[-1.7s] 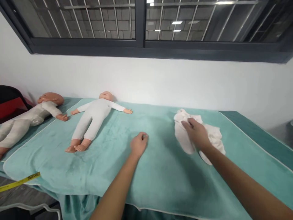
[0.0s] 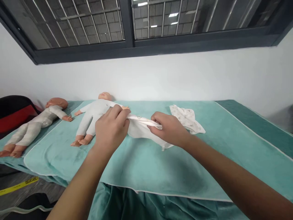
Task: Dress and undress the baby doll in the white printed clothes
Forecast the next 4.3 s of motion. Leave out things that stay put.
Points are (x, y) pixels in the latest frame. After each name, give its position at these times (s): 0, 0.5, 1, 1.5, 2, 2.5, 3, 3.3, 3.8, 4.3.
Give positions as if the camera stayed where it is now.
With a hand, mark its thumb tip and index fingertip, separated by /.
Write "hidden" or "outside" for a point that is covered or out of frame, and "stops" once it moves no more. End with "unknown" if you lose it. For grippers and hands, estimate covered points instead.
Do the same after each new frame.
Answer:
white printed baby shirt: (144, 129) (141, 137) (141, 125) (143, 133) (142, 130) (141, 127) (141, 128) (140, 128) (144, 127) (145, 128)
left hand: (123, 118)/(128, 112) (139, 122)/(139, 120) (108, 124)/(109, 119) (117, 123)/(116, 123) (133, 123)/(135, 121) (135, 120)/(134, 113) (135, 120)/(133, 116) stops
right hand: (153, 126)/(155, 126) (166, 113)/(160, 112) (176, 117)/(168, 113) (167, 115)/(164, 114) (145, 122)/(145, 119) (145, 118)/(147, 111) (144, 117)/(147, 112) (146, 119)/(143, 119) (169, 122)/(175, 126) (179, 110)/(181, 110)

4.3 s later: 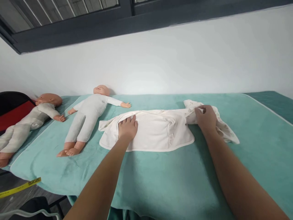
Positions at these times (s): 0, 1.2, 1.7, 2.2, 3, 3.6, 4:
white printed baby pants: (221, 125) (221, 125) (219, 120) (230, 117) (224, 116) stops
right hand: (197, 109)/(199, 108) (200, 111)/(204, 117) (193, 110)/(192, 114) (202, 107)/(199, 107) (194, 114)/(199, 115) (202, 109)/(202, 107) (197, 114)/(200, 104)

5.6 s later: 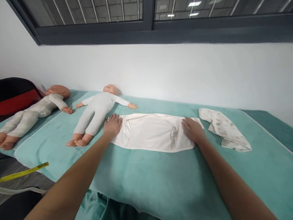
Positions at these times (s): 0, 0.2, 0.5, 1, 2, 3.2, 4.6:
white printed baby shirt: (153, 132) (155, 133) (154, 136) (154, 136) (154, 136) (147, 141) (142, 139)
baby doll with white cloth body: (99, 108) (99, 108) (99, 108) (103, 107) (154, 130) (159, 134) (157, 131)
left hand: (121, 120)/(119, 117) (120, 119)/(119, 117) (111, 117)/(113, 112) (91, 106)/(96, 109) (151, 141)/(148, 131) (121, 122)/(122, 122) (130, 118)/(132, 120)
right hand: (183, 124)/(181, 122) (186, 123)/(184, 121) (148, 119)/(150, 112) (105, 93)/(115, 93) (152, 110)/(153, 103) (135, 119)/(138, 118) (167, 120)/(167, 126)

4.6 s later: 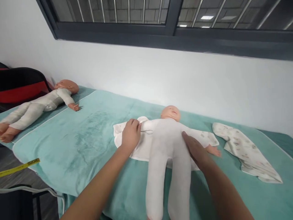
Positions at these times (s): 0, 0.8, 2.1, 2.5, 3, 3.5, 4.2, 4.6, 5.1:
white printed baby shirt: (146, 147) (185, 155) (185, 153) (182, 153) (171, 150) (172, 147) (172, 144) (157, 139) (156, 137)
baby doll with white cloth body: (168, 144) (156, 138) (158, 142) (157, 145) (151, 146) (146, 139) (152, 144) stops
left hand: (140, 125)/(141, 127) (148, 132)/(147, 126) (161, 125)/(161, 127) (173, 123)/(175, 124) (177, 125)/(182, 121) (173, 125)/(173, 125) (176, 124)/(178, 126) (146, 117)/(150, 118) (146, 130)/(146, 123)
right hand: (182, 133)/(179, 139) (168, 132)/(166, 129) (169, 135)/(165, 130) (168, 135)/(164, 130) (179, 136)/(175, 134) (200, 130)/(202, 137) (185, 149)/(177, 128) (183, 150)/(172, 138) (172, 137)/(170, 142)

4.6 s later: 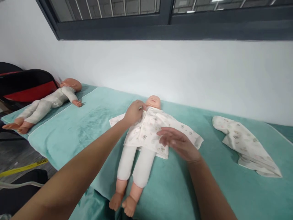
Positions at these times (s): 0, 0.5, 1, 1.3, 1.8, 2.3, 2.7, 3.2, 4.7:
white printed baby shirt: (151, 131) (150, 130) (151, 130) (146, 129) (146, 129) (146, 129) (147, 131) (157, 115) (145, 109)
white printed baby pants: (245, 145) (245, 145) (245, 145) (245, 145) (245, 145) (245, 145) (245, 145) (245, 145) (152, 127)
baby doll with white cloth body: (146, 137) (146, 137) (146, 137) (146, 137) (146, 137) (146, 137) (146, 137) (156, 123) (145, 124)
left hand: (141, 111)/(145, 112) (140, 123)/(141, 116) (149, 121)/(153, 115) (135, 151)/(137, 142) (127, 146)/(129, 146) (118, 142)/(123, 144) (130, 131)/(132, 128) (146, 118)/(144, 112) (134, 127)/(135, 120)
right hand: (171, 141)/(163, 130) (166, 130)/(166, 135) (165, 131)/(168, 135) (156, 136)/(156, 130) (150, 151)/(147, 151) (173, 143)/(172, 143) (161, 132)/(160, 133) (169, 117)/(168, 111) unknown

